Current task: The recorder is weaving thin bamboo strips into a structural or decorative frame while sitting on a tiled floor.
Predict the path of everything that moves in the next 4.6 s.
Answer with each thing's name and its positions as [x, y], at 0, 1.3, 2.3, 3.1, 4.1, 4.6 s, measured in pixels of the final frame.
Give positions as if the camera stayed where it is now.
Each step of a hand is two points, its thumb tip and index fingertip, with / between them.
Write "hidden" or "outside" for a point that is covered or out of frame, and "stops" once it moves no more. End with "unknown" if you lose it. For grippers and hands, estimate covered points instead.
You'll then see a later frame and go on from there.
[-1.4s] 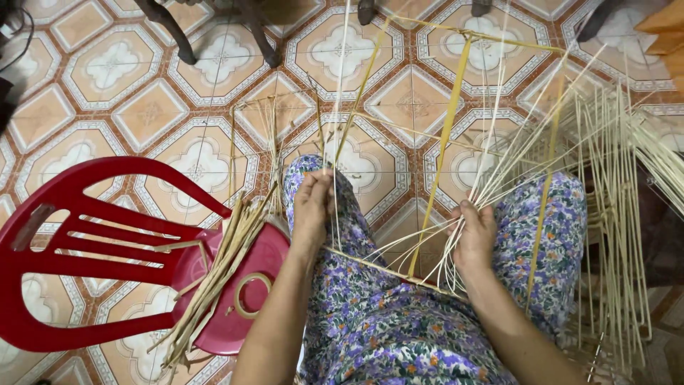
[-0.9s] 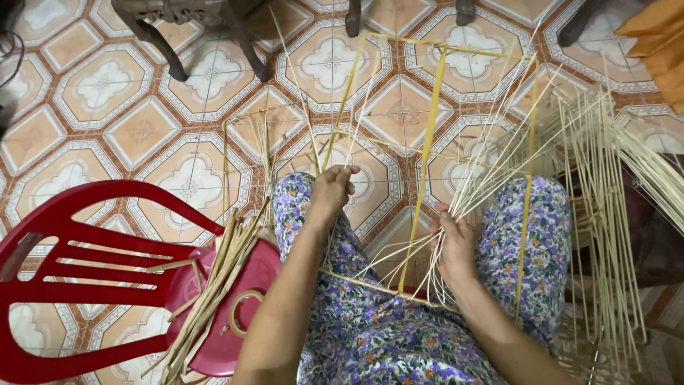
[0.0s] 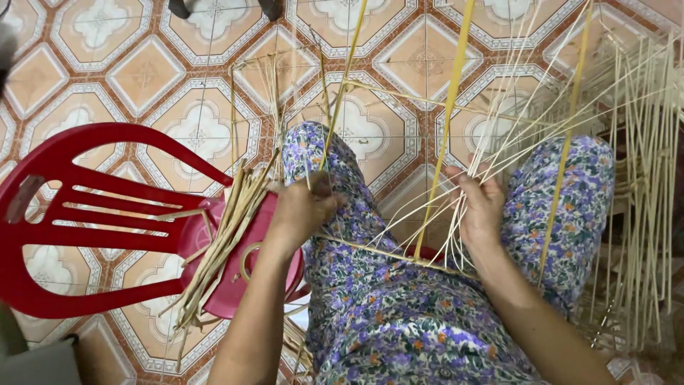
left hand: [341, 196]/[329, 179] [325, 156]/[330, 156] [372, 152]/[373, 151] [373, 152]/[371, 152] [378, 157]/[377, 152] [371, 156]/[368, 151]
right hand: [462, 177]/[470, 156] [470, 178]/[485, 155] [466, 177]/[476, 157] [442, 207]/[443, 193] [611, 322]/[566, 278] [521, 239]/[524, 222]

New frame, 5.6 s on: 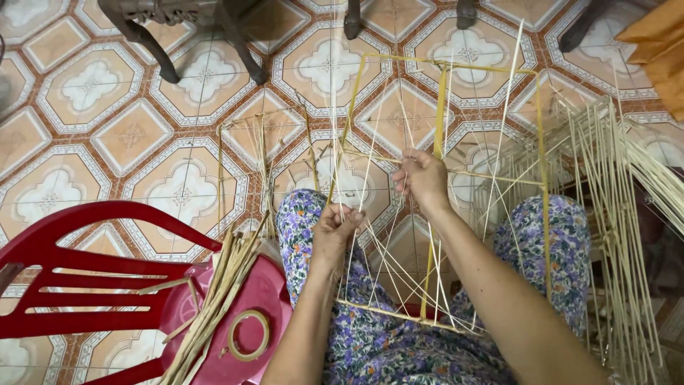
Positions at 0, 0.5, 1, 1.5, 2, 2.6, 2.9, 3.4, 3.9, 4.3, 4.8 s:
left hand: [359, 213]/[350, 211] [360, 214]/[351, 212] [361, 215]/[354, 211] [362, 214]/[354, 212] [363, 212]/[354, 211] [362, 213]/[344, 194] [361, 264]/[345, 265] [360, 275]/[347, 273] [356, 280]/[348, 281] [346, 265]/[337, 270] [336, 262]/[331, 271]
right hand: [404, 159]/[398, 158] [401, 160]/[406, 147] [403, 160]/[410, 141] [391, 144]/[398, 125] [394, 147]/[400, 131] [400, 251]/[385, 252] [401, 252]/[386, 254] [401, 264]/[388, 269] [401, 268]/[387, 269] [398, 270]/[385, 269] [389, 282]/[377, 277]

